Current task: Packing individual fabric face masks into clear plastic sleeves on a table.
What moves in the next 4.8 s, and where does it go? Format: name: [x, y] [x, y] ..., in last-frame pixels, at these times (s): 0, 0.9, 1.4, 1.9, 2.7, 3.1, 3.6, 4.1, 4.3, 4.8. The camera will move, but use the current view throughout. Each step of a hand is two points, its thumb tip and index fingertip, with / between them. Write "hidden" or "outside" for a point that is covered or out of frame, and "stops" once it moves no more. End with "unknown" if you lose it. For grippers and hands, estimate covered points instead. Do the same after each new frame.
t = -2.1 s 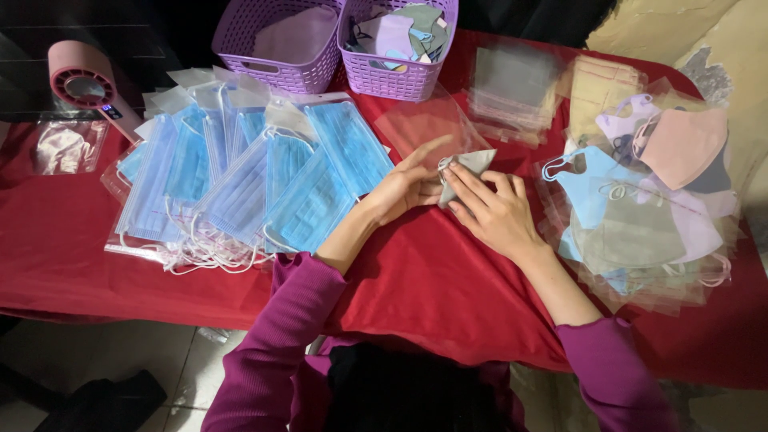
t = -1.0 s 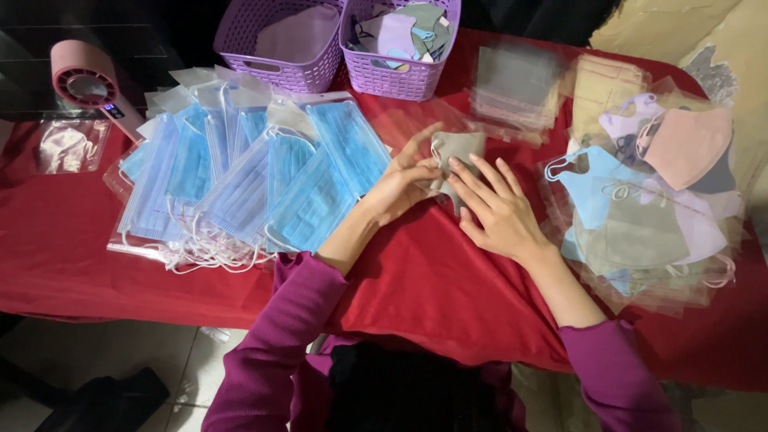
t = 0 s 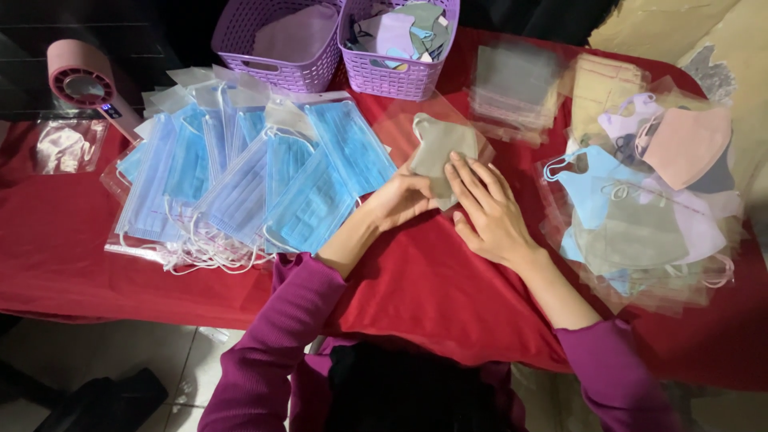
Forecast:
grey fabric face mask: [443, 155] [447, 149] [439, 145] [445, 147] [454, 153] [407, 133] [451, 167] [684, 149] [681, 159] [638, 244]
clear plastic sleeve: [432, 146] [444, 144] [437, 142] [444, 146] [455, 154] [409, 145] [449, 176] [693, 153] [685, 163] [637, 246]
left hand: [435, 192]/[444, 142] [439, 171]/[444, 162] [429, 160]/[442, 160] [434, 156]/[445, 160] [446, 168]/[451, 159] [390, 136]/[384, 117] [434, 168]/[432, 151] [416, 158]/[420, 141] [412, 156]/[418, 140] [392, 74]/[403, 60]
right hand: [455, 210]/[444, 168] [444, 218]/[435, 179] [437, 221]/[433, 175] [433, 221]/[432, 175] [435, 217]/[442, 178] [442, 215]/[444, 169] [481, 180]/[499, 141] [708, 175]/[753, 146] [721, 173]/outside [458, 206]/[462, 171]

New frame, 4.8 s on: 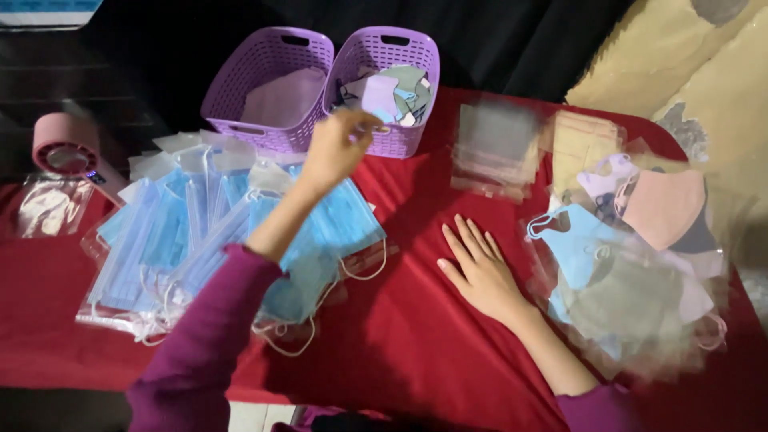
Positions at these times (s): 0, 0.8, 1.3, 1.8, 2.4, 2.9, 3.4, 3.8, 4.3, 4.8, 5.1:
lavender fabric face mask: [378, 94] [382, 89] [439, 144] [424, 224] stops
clear plastic sleeve: hidden hidden hidden hidden [493, 143] [462, 211] [461, 221] [443, 244] [434, 240] stops
clear plastic sleeve: hidden hidden hidden hidden hidden [469, 212] [469, 221] [490, 220] [495, 142] stops
clear plastic sleeve: hidden hidden hidden hidden hidden [465, 211] [466, 220] [485, 240] [488, 235] [478, 237] [493, 180]
left hand: [373, 138]/[383, 125] [365, 94]/[367, 88] [403, 160]/[412, 155] [429, 177]/[436, 168] [457, 136]/[449, 138] [434, 211]/[416, 195] [441, 242]/[440, 226] [416, 230]/[416, 224] [413, 224]/[410, 225] [408, 222]/[393, 210] [402, 228]/[393, 189]
right hand: [441, 265]/[444, 229] [441, 260]/[443, 225] [446, 251]/[444, 223] [479, 233]/[480, 205] [475, 236]/[477, 207] [465, 240]/[485, 206] [444, 262]/[451, 236] [517, 206]/[512, 201] [489, 160]/[502, 139] [476, 225]/[473, 210] [501, 166]/[514, 147]

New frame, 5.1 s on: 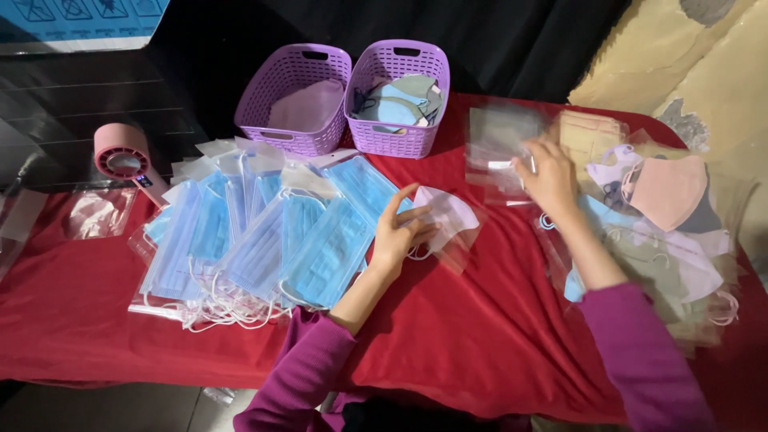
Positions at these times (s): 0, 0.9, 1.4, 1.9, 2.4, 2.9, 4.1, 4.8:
lavender fabric face mask: [446, 216] [446, 216] [446, 216] [446, 216] [446, 216] [446, 216] [427, 275] [461, 240]
clear plastic sleeve: [449, 233] [464, 210] [438, 223] [424, 201] [423, 204] [416, 201] [420, 199] [417, 193]
left hand: [423, 222]/[413, 187] [454, 229]/[406, 184] [427, 221]/[398, 189] [404, 200]/[404, 184] [397, 190]/[396, 182] [394, 192]/[381, 170] [395, 189]/[385, 170] [394, 185]/[383, 164]
right hand: [513, 163]/[524, 145] [498, 208]/[495, 207] [461, 233]/[460, 219] [458, 243]/[449, 226] [459, 236]/[461, 212] [457, 242]/[452, 224] [430, 278]/[424, 243] [478, 235]/[475, 203]

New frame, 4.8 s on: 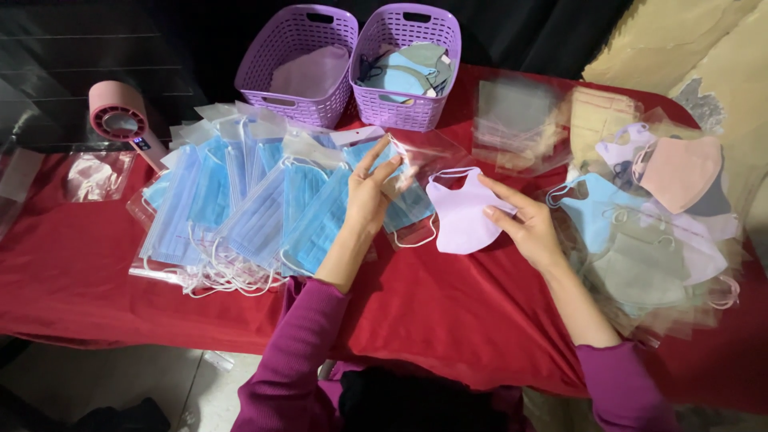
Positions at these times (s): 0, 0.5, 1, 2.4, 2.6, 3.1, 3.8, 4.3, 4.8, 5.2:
lavender fabric face mask: [466, 215] [473, 208] [465, 226] [489, 219] [492, 216] [480, 233] [485, 215] [466, 209] [466, 195] [467, 190]
clear plastic sleeve: [422, 166] [425, 165] [439, 164] [448, 163] [448, 163] [453, 165] [466, 167] [446, 167] [445, 161] [445, 159]
left hand: [399, 156]/[389, 135] [398, 154]/[390, 137] [416, 165]/[409, 139] [421, 161]/[440, 160] [420, 162]/[439, 159] [427, 164]/[448, 165] [465, 232]/[448, 154] [446, 197]/[431, 152] [447, 199]/[426, 143] [424, 172]/[440, 156]
right hand: [483, 211]/[482, 178] [489, 206]/[489, 171] [475, 216]/[466, 191] [503, 194]/[494, 182] [508, 192]/[501, 177] [486, 206]/[477, 194] [497, 196]/[493, 180] [479, 206]/[481, 180] [440, 234]/[438, 200] [445, 226]/[439, 201]

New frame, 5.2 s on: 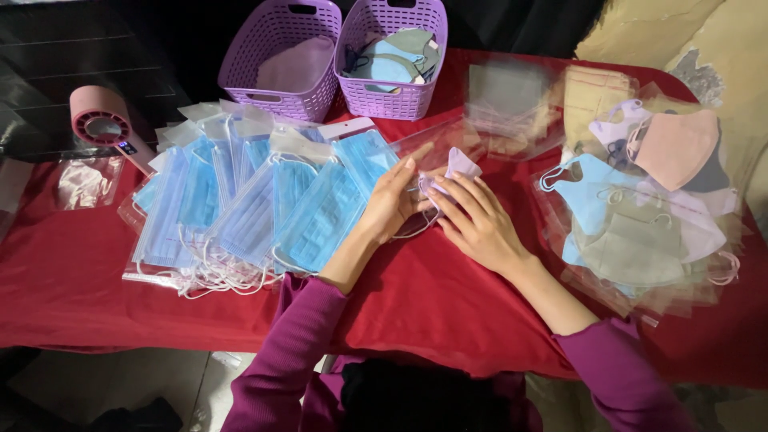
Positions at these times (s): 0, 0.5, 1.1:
left hand: [413, 161]/[429, 144] [414, 158]/[433, 150] [438, 183]/[444, 151]

